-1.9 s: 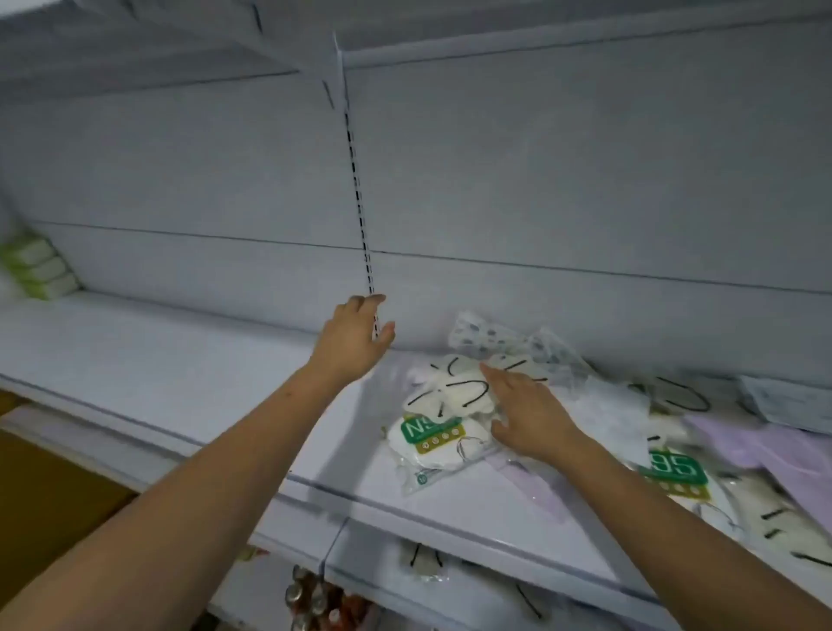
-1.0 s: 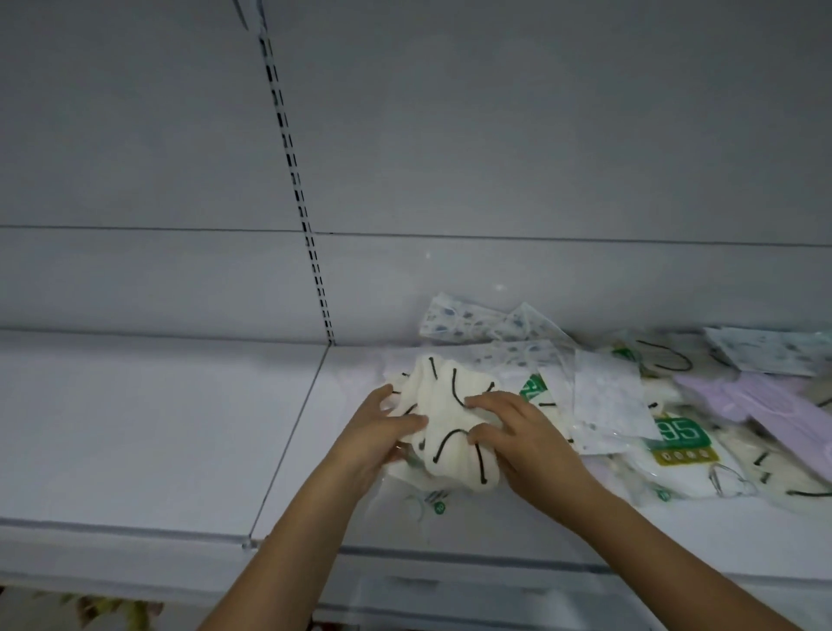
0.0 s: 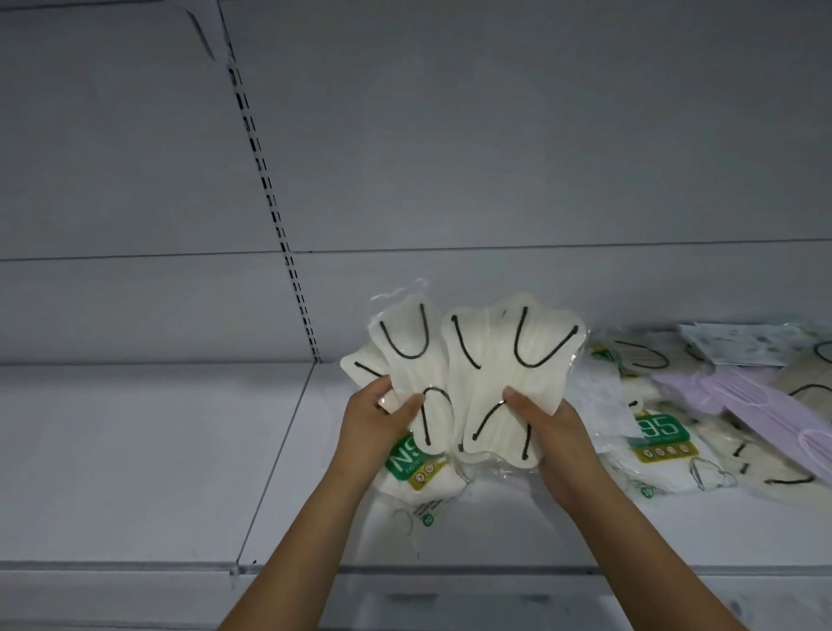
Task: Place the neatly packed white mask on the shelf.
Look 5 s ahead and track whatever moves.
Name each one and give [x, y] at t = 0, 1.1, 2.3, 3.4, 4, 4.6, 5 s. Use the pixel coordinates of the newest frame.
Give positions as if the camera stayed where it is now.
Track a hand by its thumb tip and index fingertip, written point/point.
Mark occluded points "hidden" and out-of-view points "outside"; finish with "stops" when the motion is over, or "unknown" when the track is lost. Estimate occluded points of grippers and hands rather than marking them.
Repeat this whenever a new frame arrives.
stack of white masks with black loops: [471, 381] [390, 391] [307, 419] [328, 392] stops
stack of pink masks: hidden hidden hidden [373, 415] [313, 405] [314, 420] [301, 427]
N95 mask pack: [416, 466] [416, 466] [473, 442] [439, 464] stops
left hand: [422, 392]/[422, 389] [379, 401]/[376, 380] [306, 421]/[291, 395] [360, 403]/[364, 397] [295, 402]/[301, 387] [307, 412]/[301, 402] [291, 418]/[282, 403]
right hand: [504, 391]/[504, 380] [393, 407]/[395, 369] [377, 424]/[401, 415] [400, 405]/[400, 405] [449, 298]/[440, 308] [397, 365]/[422, 360] [411, 363]/[428, 344]

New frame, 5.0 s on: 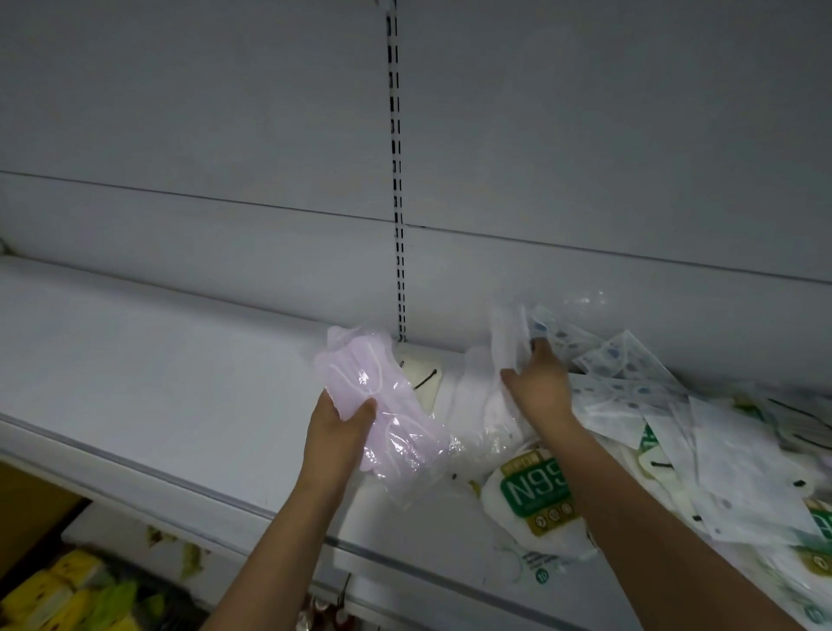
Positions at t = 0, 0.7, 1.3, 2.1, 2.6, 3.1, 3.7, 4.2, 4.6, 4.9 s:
stack of white masks with black loops: [421, 383] [421, 383] [421, 383] [409, 396] [403, 404] [409, 376] stops
stack of pink masks: [383, 407] [424, 434] [365, 434] [406, 414] [309, 445] [276, 468] [375, 470] [465, 444] [466, 431] [464, 443]
N95 mask pack: [537, 494] [537, 494] [537, 494] [537, 494] [537, 494] [537, 494] [633, 492] [648, 506] stops
left hand: [376, 396]/[369, 378] [375, 378]/[420, 392] [358, 422]/[361, 404] [411, 406]/[404, 376] [337, 425]/[324, 406] [325, 448]/[319, 425] [404, 451]/[401, 422] [468, 437]/[465, 400] [474, 461]/[469, 426] [458, 459]/[468, 447]
right hand: [505, 366]/[527, 350] [476, 402]/[433, 415] [492, 395]/[499, 391] [460, 370]/[473, 336] [396, 437]/[401, 391] [395, 425]/[407, 387] [529, 457]/[531, 417] [501, 408]/[509, 385] [475, 412]/[481, 392] [473, 398]/[472, 387]

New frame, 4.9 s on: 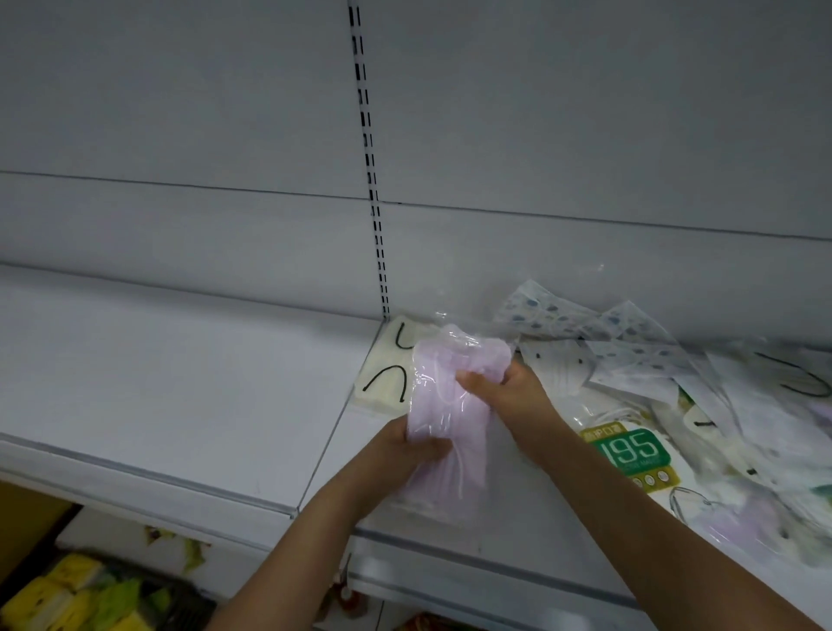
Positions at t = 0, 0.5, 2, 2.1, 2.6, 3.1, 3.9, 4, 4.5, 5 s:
stack of pink masks: [451, 419] [421, 388] [475, 388] stops
bunch of blue-patterned mask packets: [542, 311] [542, 311] [559, 320] [569, 317] [693, 329] [657, 332] stops
single pink mask packet: hidden hidden hidden hidden hidden [539, 364] [573, 303] [569, 281] [477, 364] [470, 384]
left hand: [448, 435]/[458, 423] [419, 388]/[417, 383] [511, 327]/[509, 316] [522, 316]/[516, 312] [630, 341]/[600, 324] [636, 423]/[594, 374] [548, 359]/[531, 336] [567, 339]/[528, 307] [468, 373]/[459, 368] [596, 425]/[563, 397]
right hand: [460, 374]/[459, 363] [498, 377]/[505, 374] [625, 406]/[616, 388] [630, 404]/[621, 382] [671, 329]/[684, 322] [694, 325]/[710, 297] [575, 290]/[589, 289] [571, 266]/[587, 266] [534, 327]/[549, 311] [660, 405]/[656, 370]

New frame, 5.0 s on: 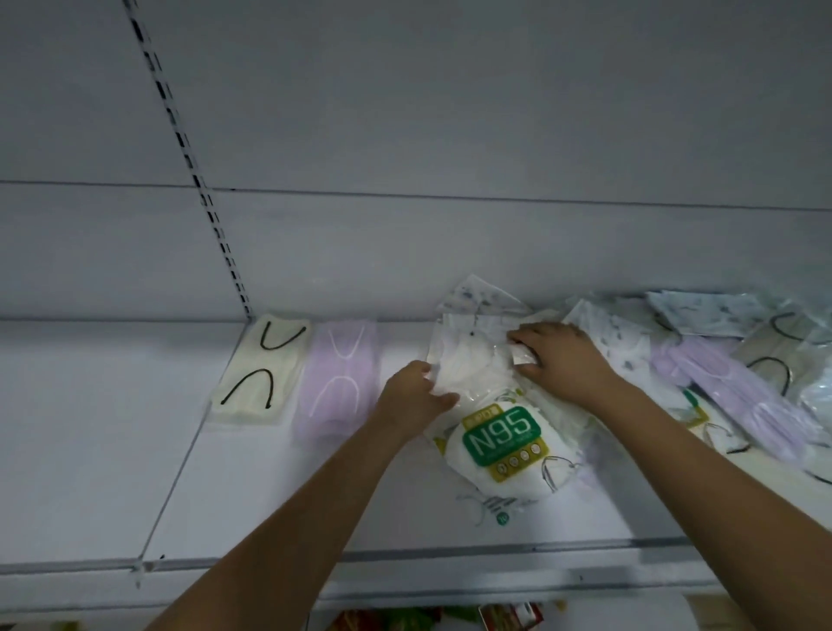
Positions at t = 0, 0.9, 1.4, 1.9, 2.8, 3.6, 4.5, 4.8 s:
stack of pink masks: [338, 377] [338, 377] [338, 377] [338, 377] [334, 378] [355, 357] stops
N95 mask pack: [502, 442] [502, 442] [487, 443] [475, 448] stops
bunch of blue-patterned mask packets: [474, 319] [474, 319] [474, 319] [474, 319] [474, 319] [463, 344] [470, 298] [454, 279]
beige mask with black loops: hidden [503, 326] [581, 320] [592, 337] stops
pale pink mask packet: hidden hidden [469, 353] [472, 328] [335, 375] [345, 346] stops
left hand: [460, 393]/[433, 372] [471, 365]/[477, 319] [472, 375]/[473, 387] [462, 321]/[456, 327] [346, 427]/[318, 358] [429, 355]/[413, 334] [413, 262]/[410, 261] [411, 218]/[404, 214]
right hand: [513, 364]/[510, 332] [517, 328]/[508, 327] [616, 304]/[629, 304] [463, 354]/[486, 306] [358, 363]/[378, 350] [477, 359]/[494, 341] [480, 310]/[518, 276] [437, 286]/[455, 273]

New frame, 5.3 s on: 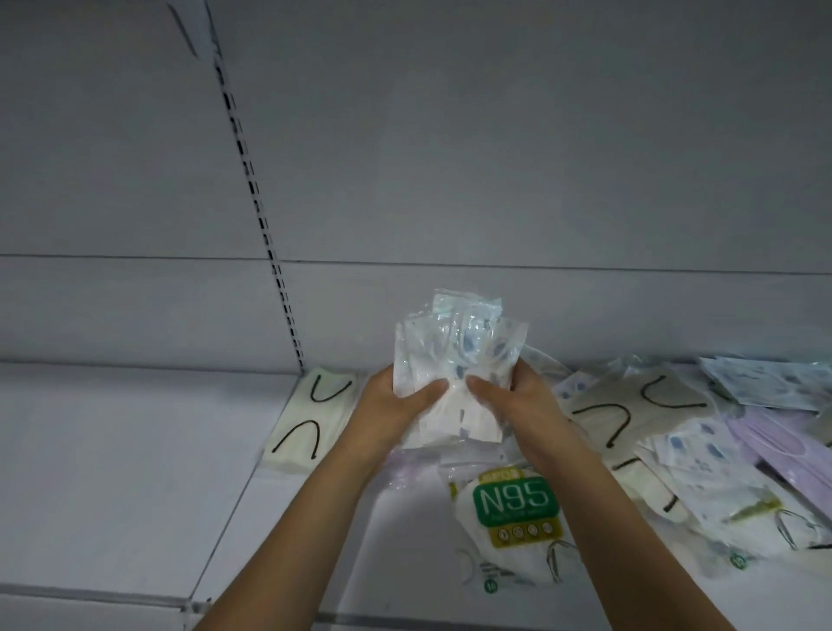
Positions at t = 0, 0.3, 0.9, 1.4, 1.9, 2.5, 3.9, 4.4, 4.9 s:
bunch of blue-patterned mask packets: [458, 371] [411, 413] [412, 462] [406, 463] [410, 451] [377, 458] [303, 536] stops
left hand: [445, 380]/[443, 367] [427, 438]/[420, 413] [353, 449]/[365, 440] [358, 448]/[373, 447] [354, 427]/[370, 420] [389, 445]/[396, 433] [328, 506]/[325, 481] [508, 389]/[474, 387] [494, 398]/[478, 398]
right hand: [466, 374]/[475, 353] [435, 413]/[441, 381] [477, 436]/[474, 419] [479, 445]/[470, 429] [482, 429]/[470, 420] [402, 431]/[387, 445] [443, 425]/[455, 404] [547, 434]/[577, 399] [538, 357]/[536, 357]

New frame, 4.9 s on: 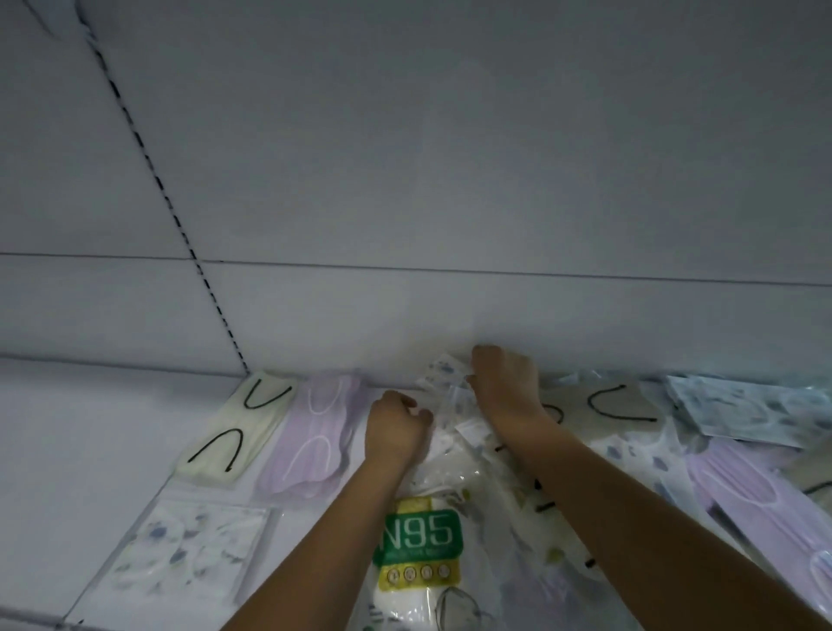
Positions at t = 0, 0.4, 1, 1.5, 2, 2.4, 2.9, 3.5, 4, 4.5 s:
N95 mask pack: [420, 548] [420, 548] [420, 548] [420, 548] [420, 548] [420, 548] [427, 532] [346, 408] [410, 410] [396, 425]
pair of blue-patterned mask packets: [449, 384] [452, 357] [334, 437] [142, 565] [148, 567] [131, 578] stops
left hand: [429, 414]/[416, 412] [422, 399]/[421, 417] [327, 439]/[329, 417] [121, 544]/[85, 528] [143, 549]/[111, 535] [164, 512]/[150, 484] [386, 525]/[397, 533] [314, 400]/[321, 390] [377, 394]/[357, 380] [477, 534]/[442, 498]
right hand: [482, 370]/[482, 369] [487, 318]/[494, 327] [370, 417]/[385, 395] [236, 512]/[245, 518] [230, 555]/[253, 539] [323, 536]/[373, 466] [395, 543]/[435, 497] [400, 463]/[411, 425] [491, 488]/[490, 469] [518, 443]/[510, 430]

